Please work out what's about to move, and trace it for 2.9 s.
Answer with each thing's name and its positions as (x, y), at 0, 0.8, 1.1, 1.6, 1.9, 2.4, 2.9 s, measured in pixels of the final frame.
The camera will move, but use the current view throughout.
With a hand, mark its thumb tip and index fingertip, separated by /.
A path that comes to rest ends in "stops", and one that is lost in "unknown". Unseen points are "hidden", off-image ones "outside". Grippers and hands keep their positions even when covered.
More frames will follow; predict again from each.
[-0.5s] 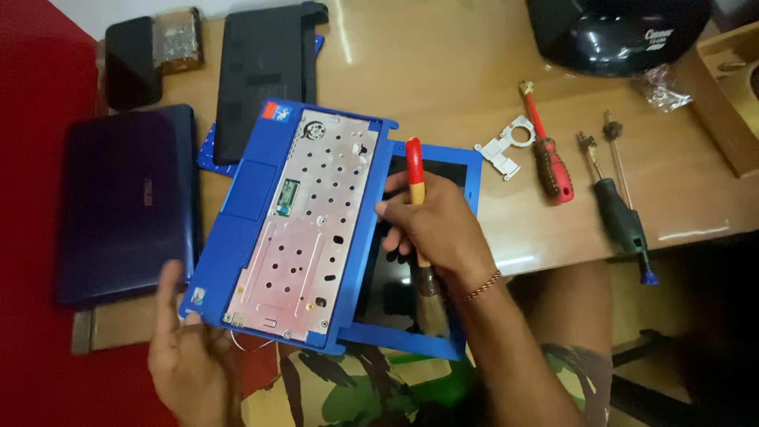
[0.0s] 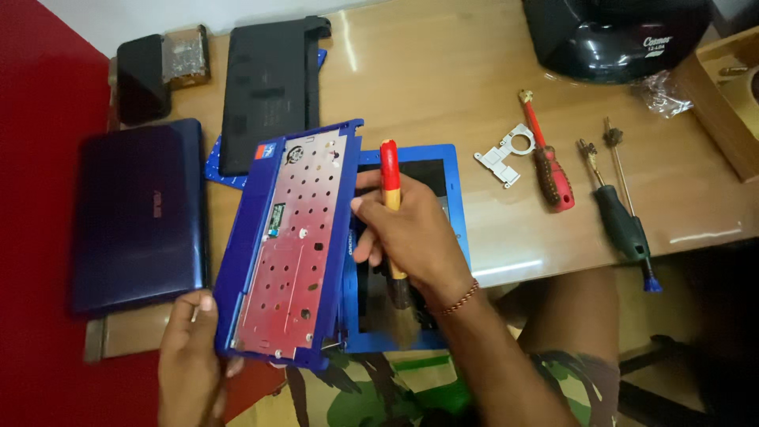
blue laptop palmrest with metal keyboard plate: (288, 247) (258, 240) (262, 241) (265, 234) (269, 228) (280, 229) (301, 231)
blue Lenovo laptop screen: (403, 251) (403, 251) (403, 251) (403, 251) (413, 236) (470, 238) (472, 237)
paintbrush with red-tipped wooden handle: (395, 237) (490, 299) (479, 309) (502, 329) (489, 336) (563, 349) (567, 337)
left hand: (209, 302)/(222, 308) (197, 324)/(204, 322) (184, 298)/(200, 300) (186, 298)/(201, 295) (175, 290)/(193, 295) (174, 275)/(190, 281) (201, 269)/(216, 277)
right hand: (357, 209)/(354, 197) (450, 279)/(431, 253) (446, 307)/(426, 284) (476, 323)/(469, 286) (455, 327)/(463, 280) (507, 329)/(520, 303) (526, 317)/(532, 303)

